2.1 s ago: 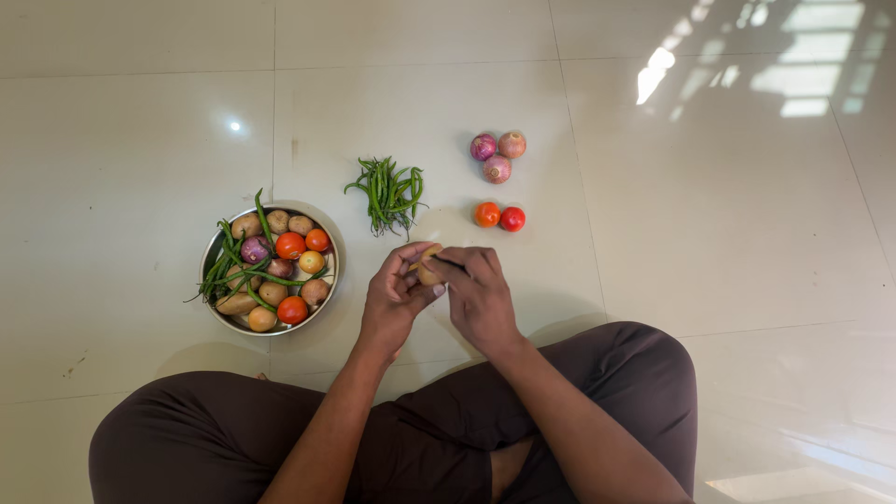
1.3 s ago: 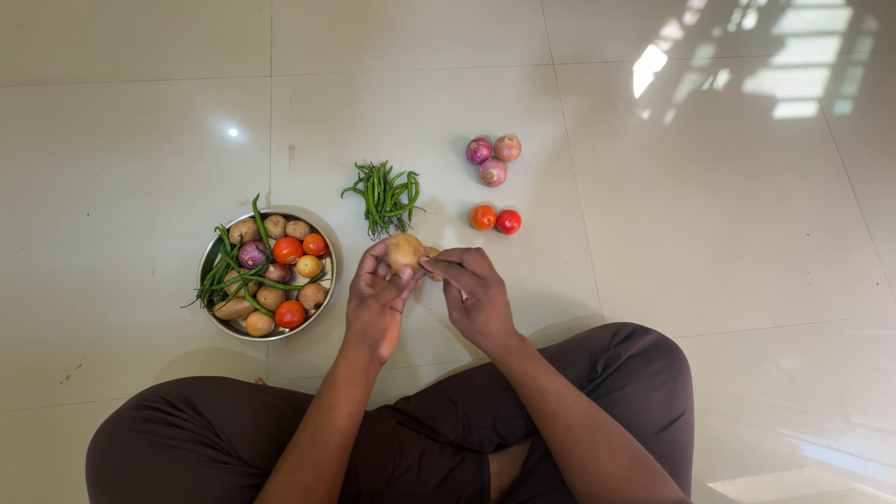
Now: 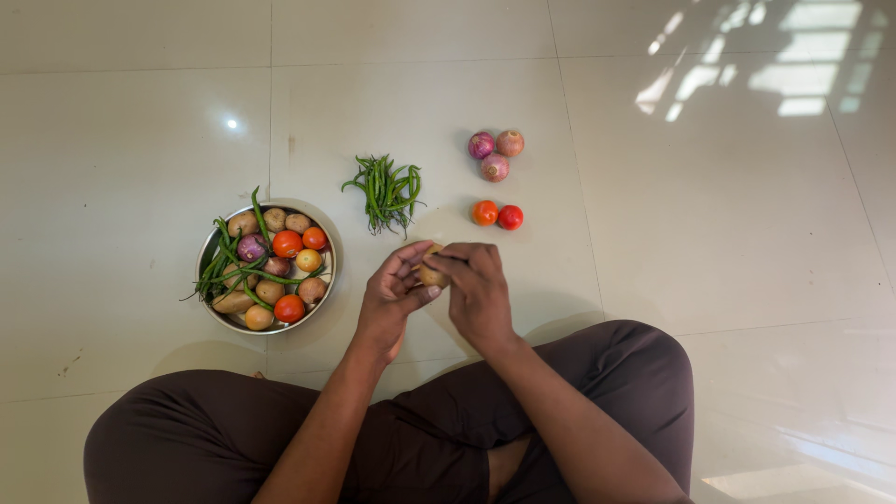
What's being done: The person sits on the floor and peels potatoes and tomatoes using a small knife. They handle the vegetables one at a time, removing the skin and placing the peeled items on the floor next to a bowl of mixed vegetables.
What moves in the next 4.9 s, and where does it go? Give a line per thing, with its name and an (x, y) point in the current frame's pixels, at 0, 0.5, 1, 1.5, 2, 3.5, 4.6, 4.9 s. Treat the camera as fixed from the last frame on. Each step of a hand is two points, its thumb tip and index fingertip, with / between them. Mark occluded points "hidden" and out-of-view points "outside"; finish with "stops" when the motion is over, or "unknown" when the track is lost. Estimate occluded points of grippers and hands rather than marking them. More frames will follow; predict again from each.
round brown potato: (433, 267) (425, 259) (442, 269) (423, 259) (414, 269) (405, 288) (422, 271) (421, 264)
small flat black scraper: (444, 250) (446, 249) (448, 248) hidden hidden (432, 290) (438, 266) (431, 269)
left hand: (438, 292)/(430, 244) (431, 284)/(418, 240) (441, 295)/(433, 245) (421, 269)/(417, 240) (449, 293)/(458, 270) (426, 284)/(421, 279) (426, 286)/(422, 245) (423, 275)/(424, 255)
right hand: (455, 274)/(432, 257) (447, 284)/(422, 266) (470, 260)/(444, 239) (455, 273)/(433, 255) (405, 314)/(400, 277) (448, 304)/(447, 256) (448, 276)/(435, 258) (451, 288)/(429, 272)

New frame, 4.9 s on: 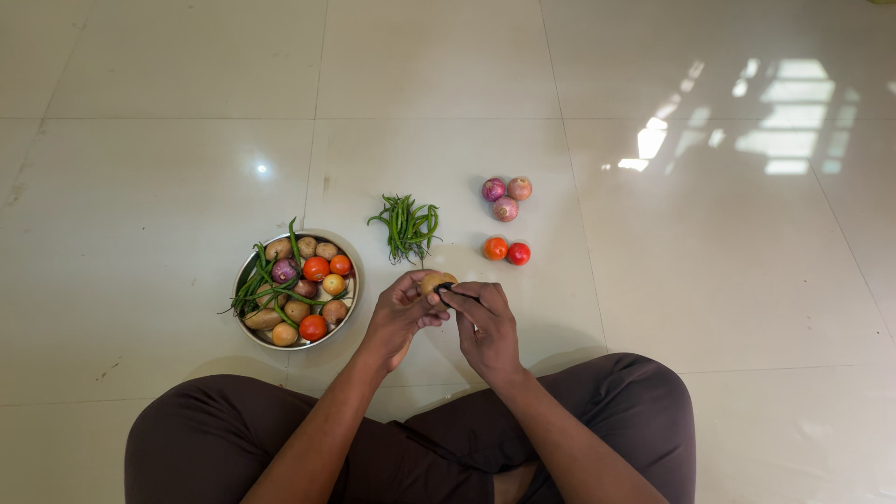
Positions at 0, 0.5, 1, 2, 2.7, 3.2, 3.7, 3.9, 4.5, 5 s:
round brown potato: (437, 286) (439, 295) (443, 292) (449, 304) (431, 292) (446, 306) (437, 304) (443, 302) (441, 298) (397, 316)
small flat black scraper: (447, 288) (459, 295) (460, 286) (452, 281) (459, 293) (452, 283) (448, 279) (447, 277) (464, 291) (501, 278)
left hand: (439, 295)/(440, 278) (446, 308)/(439, 274) (445, 308)/(440, 267) (451, 323)/(449, 282) (444, 307)/(428, 273) (451, 333)/(441, 274) (447, 327)/(433, 269) (449, 329)/(433, 268) (448, 325)/(432, 263) (395, 335)/(385, 303)
right hand: (464, 308)/(444, 291) (465, 298)/(453, 276) (468, 294)/(457, 272) (469, 295)/(450, 278) (464, 297)/(455, 279) (468, 295)/(449, 277) (461, 310)/(437, 289) (467, 298)/(447, 276) (479, 296)/(457, 277) (520, 277)/(495, 263)

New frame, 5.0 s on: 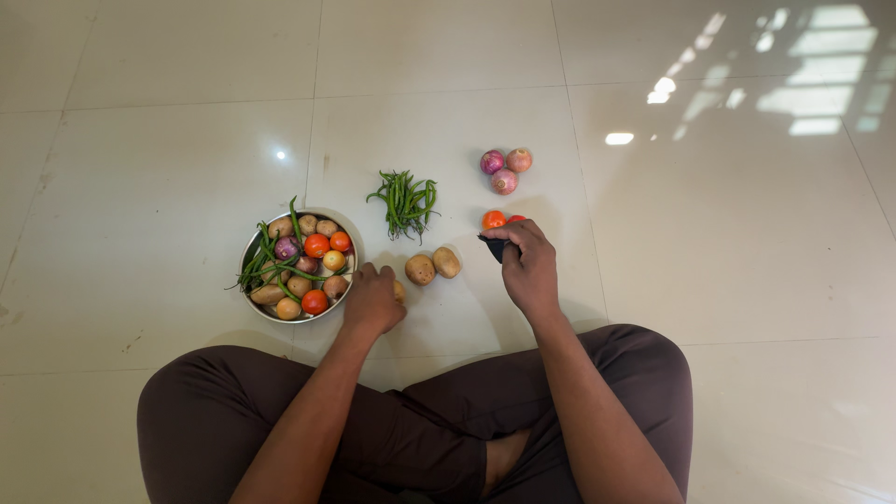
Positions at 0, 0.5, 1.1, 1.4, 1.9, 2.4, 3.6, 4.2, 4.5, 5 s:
round brown potato: (395, 290) (440, 296) (437, 290) (421, 293) stops
small flat black scraper: (494, 248) (490, 251) (493, 246) (496, 247) (496, 252) (492, 253) (424, 261) (428, 266) (457, 259) (441, 268)
red tomato: (316, 245) (316, 245) (316, 245) (316, 245) (316, 245) (330, 242) (417, 260) (421, 266) (412, 270) (396, 281)
left hand: (398, 310)/(387, 279) (449, 313)/(428, 282) (451, 287)/(453, 258) (434, 291)/(432, 250) (279, 246)/(274, 238) (327, 249)/(334, 227) (418, 274)/(413, 258) (426, 279)/(431, 256) (413, 269)/(417, 256) (433, 273)/(423, 256)
right hand: (514, 246)/(488, 233) (510, 254)/(483, 237) (513, 246)/(489, 231) (513, 244)/(490, 232) (513, 249)/(491, 237) (508, 248)/(486, 238) (437, 284)/(418, 262) (448, 286)/(424, 266) (459, 257)/(458, 235) (451, 266)/(447, 261)

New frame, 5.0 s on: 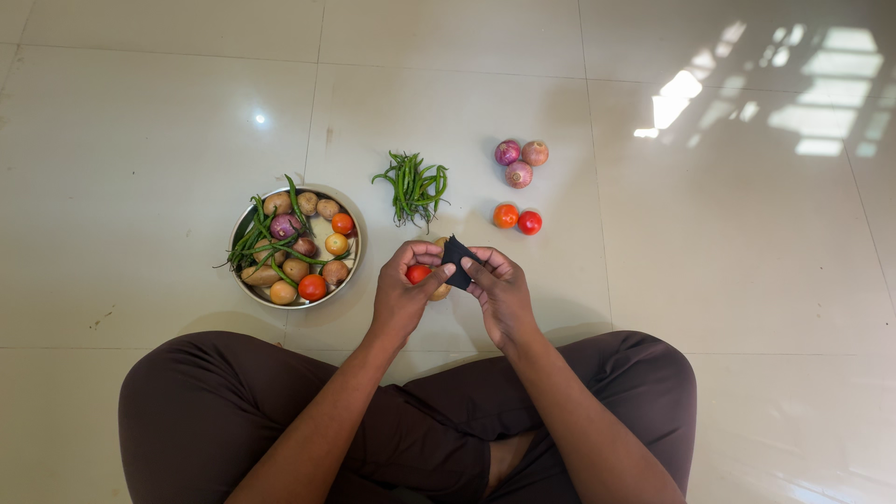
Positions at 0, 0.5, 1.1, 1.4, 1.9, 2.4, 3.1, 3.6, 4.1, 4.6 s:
red tomato: (419, 274) (427, 284) (442, 261) (452, 270) (452, 270) (450, 270) (454, 262) (447, 265) stops
left hand: (452, 267)/(440, 248) (449, 270)/(451, 269) (454, 277)/(438, 247) (455, 288)/(448, 253) (455, 289)/(448, 252) (453, 288)/(446, 253) (446, 277)/(447, 244) (454, 289)/(452, 246) stops
right hand: (468, 260)/(463, 254) (470, 260)/(466, 252) (471, 271)/(457, 253) (472, 265)/(459, 247) (474, 269)/(453, 253) (476, 272)/(453, 256) (479, 263)/(464, 248) (472, 275)/(453, 260) (462, 288)/(441, 271) (471, 278)/(452, 262)

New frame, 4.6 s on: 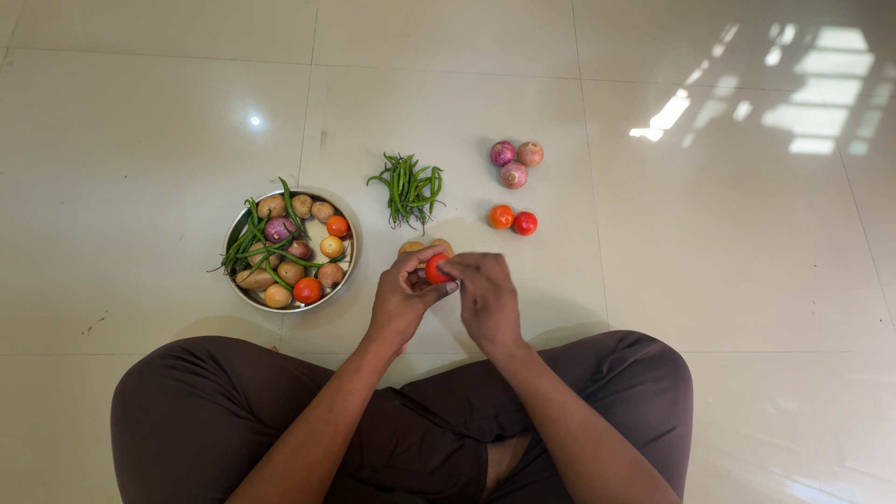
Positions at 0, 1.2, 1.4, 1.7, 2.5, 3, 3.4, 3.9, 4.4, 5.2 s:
small flat black scraper: hidden (478, 258) (475, 258) (472, 259) (463, 261) (456, 261) (451, 269) (461, 266) (440, 271) (459, 267)
left hand: (452, 289)/(446, 248) (445, 284)/(443, 244) (446, 278)/(443, 244) (449, 280)/(444, 246) (443, 277)/(447, 246) (441, 278)/(429, 247) (443, 281)/(431, 246) (440, 270)/(430, 245) (445, 288)/(436, 253) (444, 283)/(436, 249)
right hand: (466, 279)/(446, 263) (487, 256)/(473, 241) (482, 259)/(471, 243) (462, 285)/(445, 270) (470, 265)/(458, 248) (471, 273)/(456, 253) (470, 283)/(454, 262) (472, 278)/(459, 253) (458, 289)/(441, 268) (468, 277)/(457, 254)

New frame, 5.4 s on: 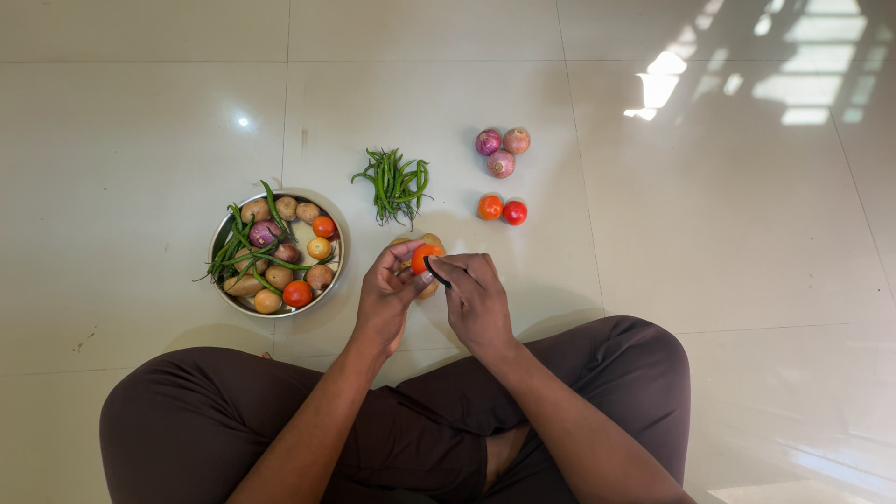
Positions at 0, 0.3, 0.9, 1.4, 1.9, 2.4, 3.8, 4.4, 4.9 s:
small flat black scraper: (435, 270) (442, 259) (434, 262) (437, 268) (440, 274) (429, 260) (442, 249) (444, 257) (440, 250)
right hand: (454, 280)/(435, 259) (457, 274)/(442, 252) (452, 277)/(436, 257) (455, 269)/(437, 251) (449, 275)/(437, 256) (450, 270)/(432, 254) (457, 260)/(440, 241) stops

